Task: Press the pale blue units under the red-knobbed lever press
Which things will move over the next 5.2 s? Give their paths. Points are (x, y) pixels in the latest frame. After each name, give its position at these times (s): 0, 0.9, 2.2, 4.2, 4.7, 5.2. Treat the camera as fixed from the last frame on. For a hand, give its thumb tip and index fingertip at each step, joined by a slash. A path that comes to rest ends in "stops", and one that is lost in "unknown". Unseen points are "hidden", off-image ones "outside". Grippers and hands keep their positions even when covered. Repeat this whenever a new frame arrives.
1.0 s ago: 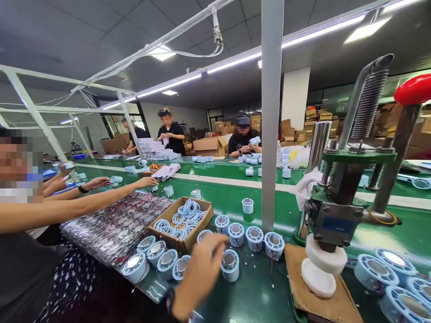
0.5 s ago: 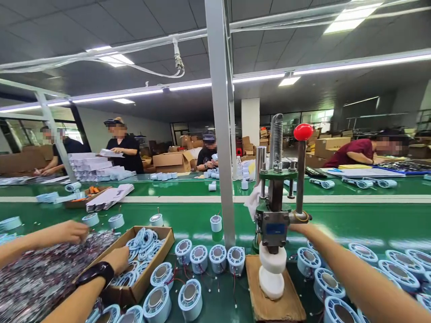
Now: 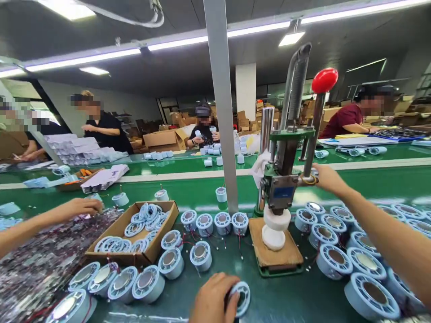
pale blue round unit with wires: (314, 173) (288, 300) (254, 293) hidden (231, 253) (231, 253)
pale blue slotted plastic ring: (238, 298) (247, 308) (255, 285) hidden (230, 248) (230, 248)
left hand: (228, 282)/(234, 275) outside/(238, 261) (260, 297)/(253, 264) unknown
right hand: (312, 172)/(313, 171) (287, 314)/(282, 277) (289, 294)/(267, 255) unknown

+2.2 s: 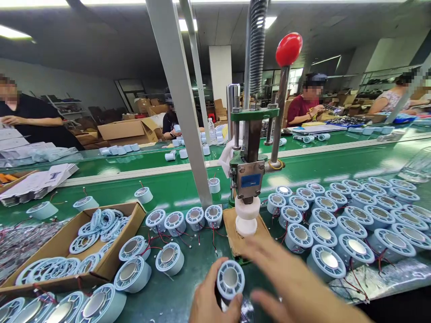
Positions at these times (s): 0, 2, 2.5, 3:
pale blue round unit with wires: (230, 285) hidden (204, 251) (204, 251)
pale blue slotted plastic ring: (230, 278) hidden (203, 246) (203, 246)

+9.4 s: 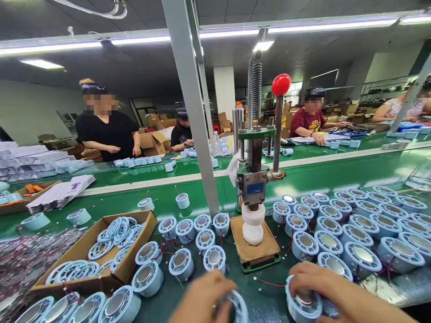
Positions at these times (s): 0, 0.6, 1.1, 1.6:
pale blue round unit with wires: (303, 301) (291, 282) (255, 293) (254, 295)
pale blue slotted plastic ring: (233, 308) (240, 296) (255, 288) (253, 288)
left hand: (216, 298)/(231, 289) (238, 319)/(240, 276) (248, 309)/(247, 259) (257, 308)/(247, 269)
right hand: (331, 309)/(306, 292) (283, 294)/(283, 272) (265, 304)/(259, 267) (276, 313)/(251, 267)

